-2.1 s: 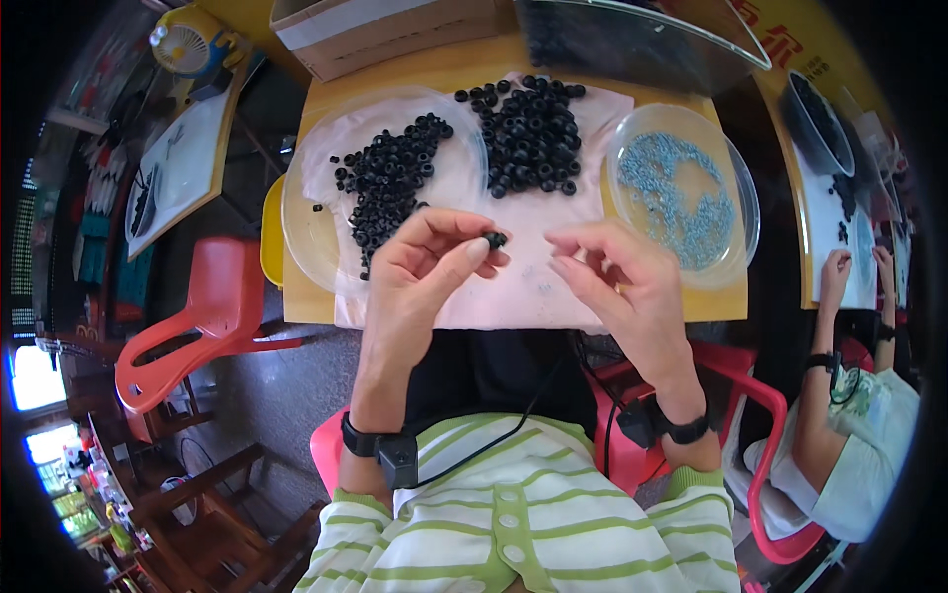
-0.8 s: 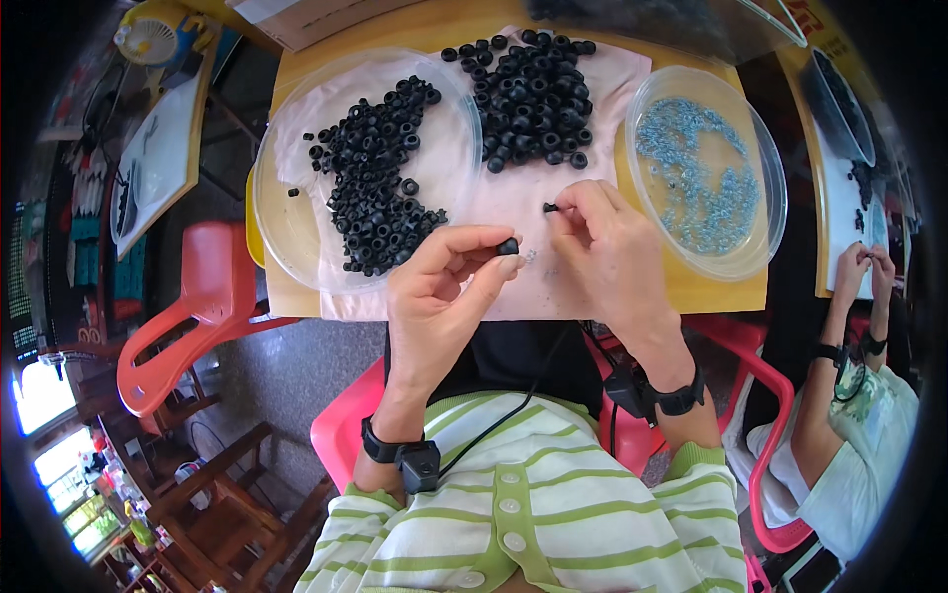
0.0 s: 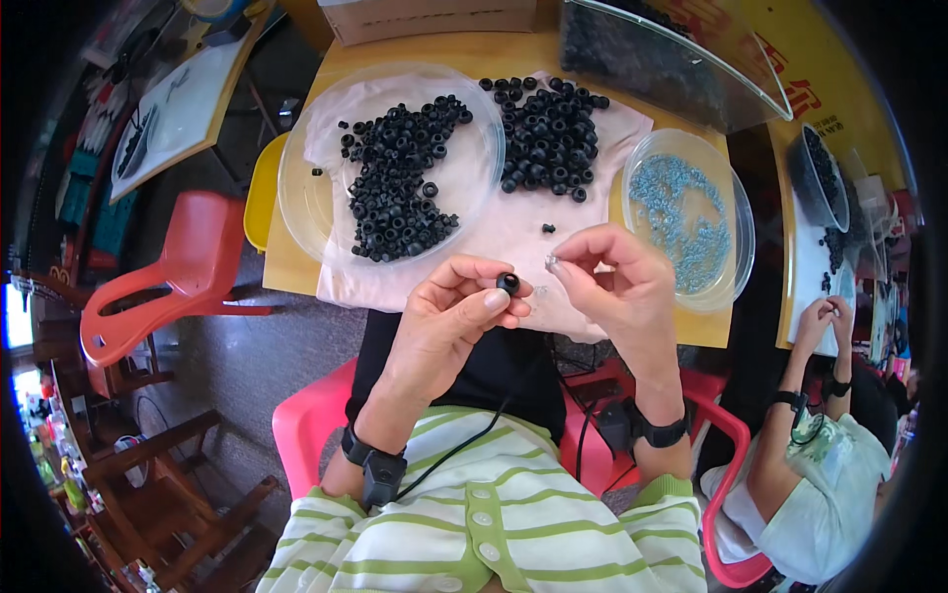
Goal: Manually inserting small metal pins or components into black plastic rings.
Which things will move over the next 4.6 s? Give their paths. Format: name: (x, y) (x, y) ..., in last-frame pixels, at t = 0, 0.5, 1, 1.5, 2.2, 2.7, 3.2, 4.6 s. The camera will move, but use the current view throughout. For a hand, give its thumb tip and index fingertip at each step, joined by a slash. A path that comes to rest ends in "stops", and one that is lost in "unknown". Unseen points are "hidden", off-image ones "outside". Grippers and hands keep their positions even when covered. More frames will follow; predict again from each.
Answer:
black plastic ring: (507, 282) (526, 299) (517, 288) (525, 283) (557, 287) (555, 289) (558, 289) hidden
small black plastic plug: (548, 228) (548, 228) (548, 228) (554, 231) (579, 277) (566, 280) hidden hidden
small metal spring: (551, 261) (536, 296) (521, 288) (529, 284) hidden hidden hidden hidden
left hand: (494, 292)/(502, 270) (512, 309)/(521, 288) (507, 290)/(514, 279) (512, 290)/(520, 275) (545, 297)/(552, 279) (536, 298)/(546, 287) (539, 297)/(544, 286) (431, 192)/(427, 173)
right hand: (562, 273)/(560, 257) (550, 303)/(547, 289) (566, 246)/(564, 227) (563, 244)/(560, 227) (590, 282)/(584, 261) (574, 288)/(569, 271) (564, 306)/(568, 273) (565, 305)/(570, 295)

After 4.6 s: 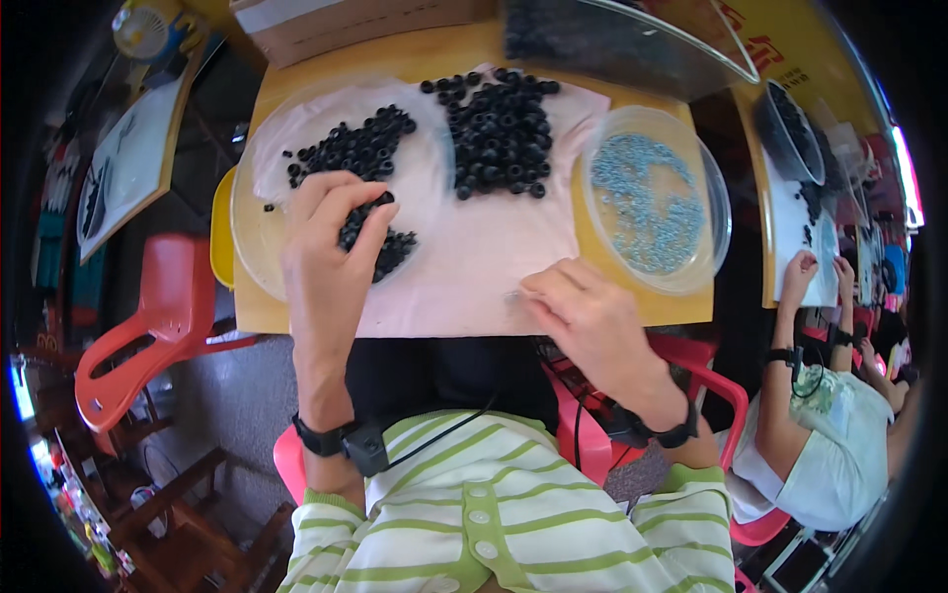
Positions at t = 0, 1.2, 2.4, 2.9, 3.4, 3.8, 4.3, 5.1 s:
black plastic ring: (385, 199) (507, 302) (489, 333) (489, 332) (495, 329) (495, 330) (492, 330) (474, 302)
small black plastic plug: hidden hidden hidden hidden hidden hidden (447, 210) (506, 253)
left hand: (381, 213)/(373, 194) (497, 313)/(505, 284) (477, 337)/(491, 317) (478, 338)/(495, 319) (483, 336)/(498, 316) (484, 339)/(497, 321) (480, 338)/(491, 322) (467, 310)/(469, 289)
right hand: (537, 305)/(540, 295) (526, 320)/(525, 301) (384, 265)/(379, 245) (429, 182)/(422, 170) (425, 196)/(422, 185) (414, 194)/(412, 184) (468, 216)/(467, 205) (515, 264)/(515, 249)

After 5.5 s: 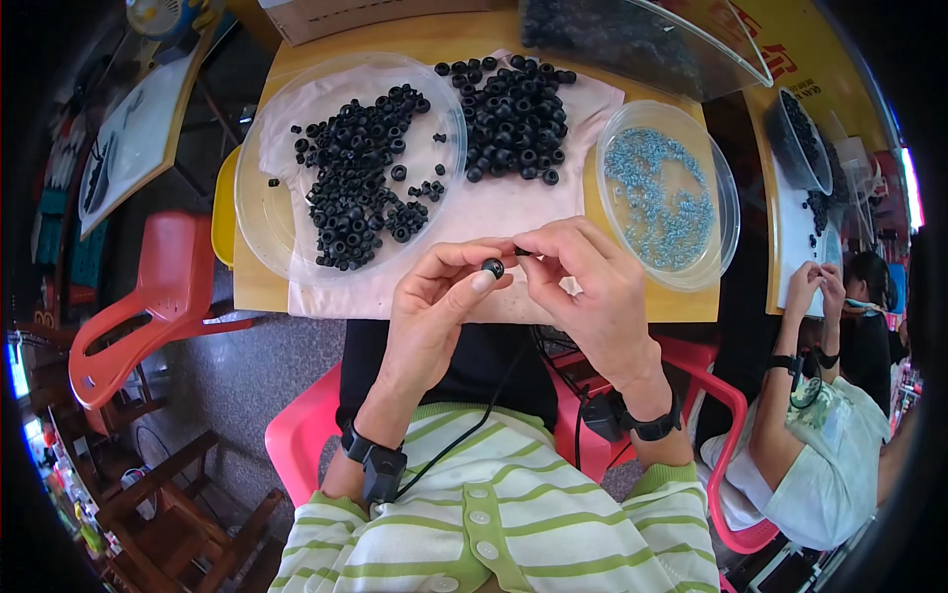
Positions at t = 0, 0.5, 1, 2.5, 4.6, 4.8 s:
black plastic ring: (493, 268) (496, 269) (504, 278) (683, 28) hidden hidden
black plastic ring: (398, 173) (398, 173) (398, 173) hidden (523, 279) (525, 281)
left hand: (485, 276)/(492, 251) (484, 272)/(495, 251) (492, 289)/(496, 269) (423, 184)/(421, 174) (522, 292)/(519, 274) (522, 293)/(519, 275)
right hand: (534, 263)/(531, 240) (538, 264)/(536, 242) (531, 276)/(527, 262) (681, 48)/(690, 34) (635, 220)/(636, 212) (631, 221)/(632, 216)

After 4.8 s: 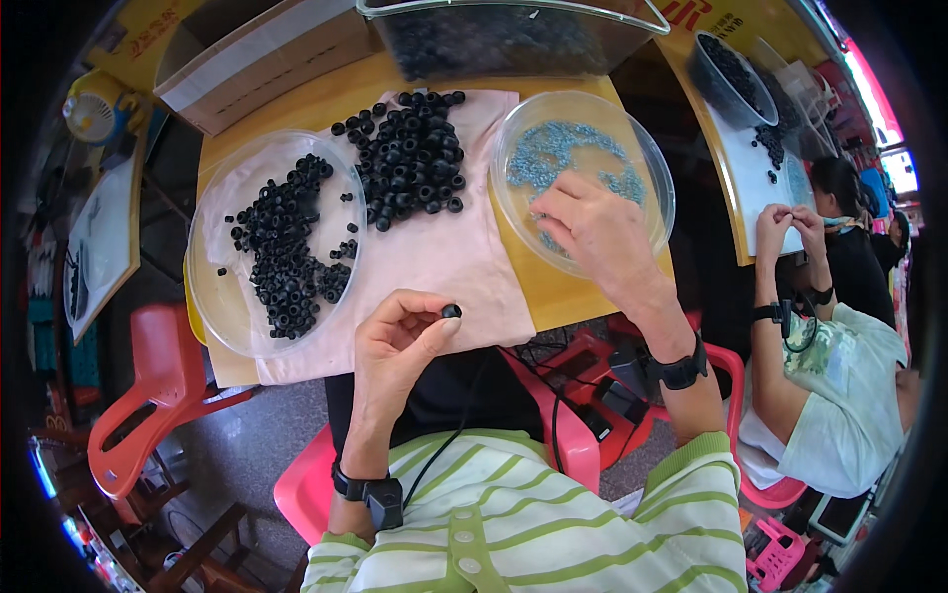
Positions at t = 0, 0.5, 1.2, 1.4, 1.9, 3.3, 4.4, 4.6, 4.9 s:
black plastic ring: (450, 311) (426, 319) (414, 332) (384, 327) (405, 331) (435, 318) (449, 327) (448, 315) (530, 25)
small black plastic plug: (347, 196) (347, 196) (347, 196) (347, 196) (347, 197) (461, 302) hidden hidden hidden
small metal spring: hidden (502, 259) (429, 326) (429, 326) (428, 328) hidden hidden hidden hidden
left hand: (451, 324)/(445, 307) (426, 325)/(430, 305) (422, 337)/(425, 314) (400, 329)/(407, 312) (413, 336)/(423, 318) (436, 324)/(436, 302) (450, 327)/(451, 321) (451, 319)/(455, 311) (322, 268)/(332, 252)
right hand: (549, 222)/(548, 216) (514, 260)/(511, 248) (442, 330)/(435, 317) (426, 332)/(411, 318) (365, 201)/(357, 196) (479, 306)/(467, 290) (473, 329)/(465, 315) (478, 317)/(468, 302) (544, 57)/(548, 31)

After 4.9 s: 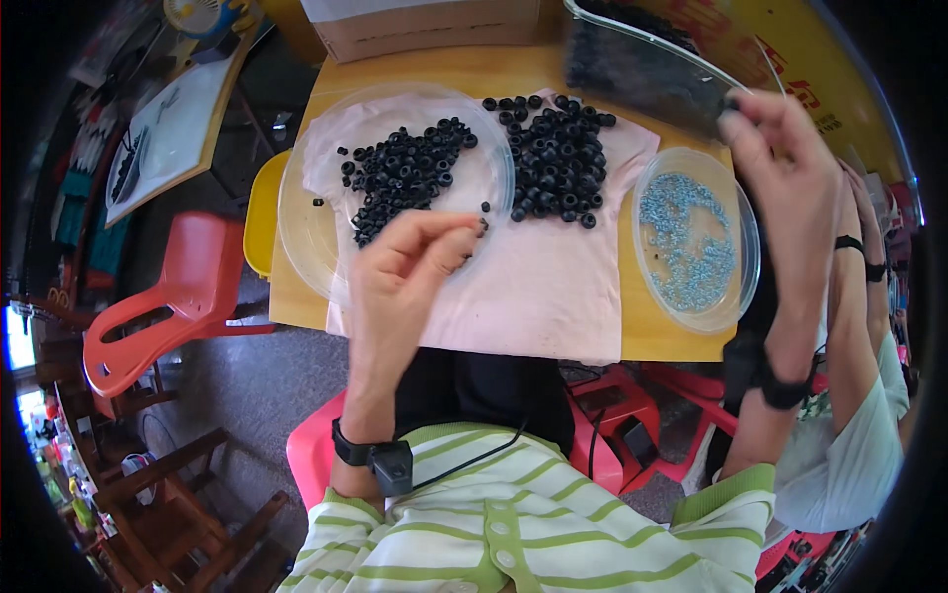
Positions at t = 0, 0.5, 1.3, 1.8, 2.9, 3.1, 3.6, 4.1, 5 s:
black plastic ring: hidden hidden (528, 295) (544, 309) (525, 309) (536, 315) stops
left hand: (463, 237)/(475, 225) (442, 280)/(448, 261) (516, 301)/(515, 281) (527, 296)/(532, 291) (516, 313)/(514, 303) (528, 318)/(530, 307) (533, 313)/(536, 305) (535, 323)/(539, 301) (529, 317)/(533, 300)
right hand: (727, 134)/(733, 110) (736, 67)/(744, 65) (543, 321)/(542, 280) (553, 333)/(554, 303) (552, 320)/(551, 309) (558, 324)/(559, 313) (559, 322)/(562, 307) (555, 323)/(561, 310) (562, 323)/(567, 315)

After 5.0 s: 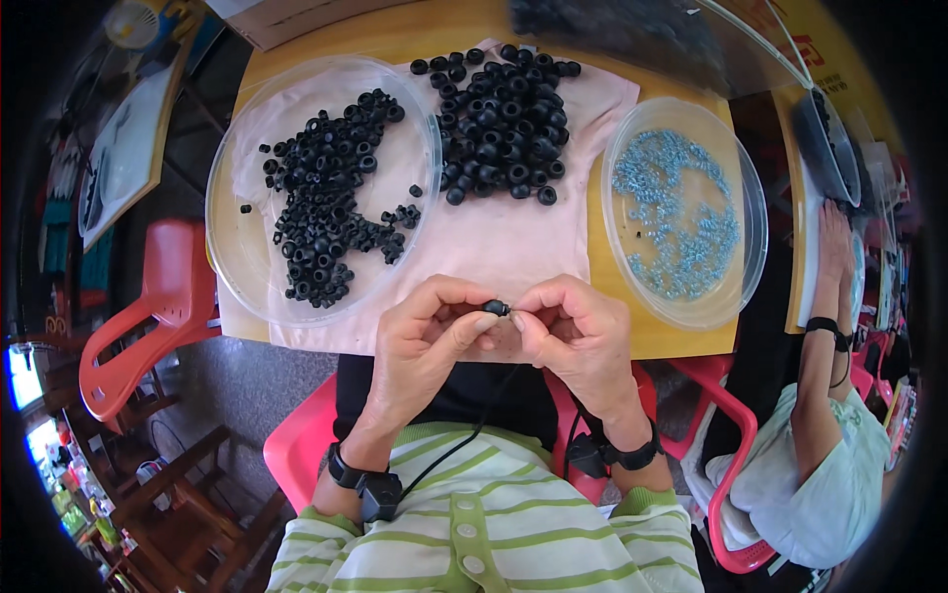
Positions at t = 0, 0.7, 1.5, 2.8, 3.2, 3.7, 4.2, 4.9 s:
black plastic ring: (495, 307) (498, 315) (419, 319) (389, 312) (384, 315) (376, 306) (377, 295) (361, 303)
left hand: (480, 316)/(484, 296) (488, 326)/(490, 302) (417, 331)/(410, 309) (399, 327)/(383, 305) (393, 329)/(377, 308) (377, 319)/(364, 301) (377, 307)/(373, 289) (361, 310)/(355, 293)
right hand: (520, 321)/(526, 310) (512, 323)/(525, 315) (514, 277)/(523, 271) (453, 190)/(462, 171) (452, 181)/(460, 173) (439, 172)/(443, 161) (476, 252)/(485, 238) (477, 243)/(488, 231)

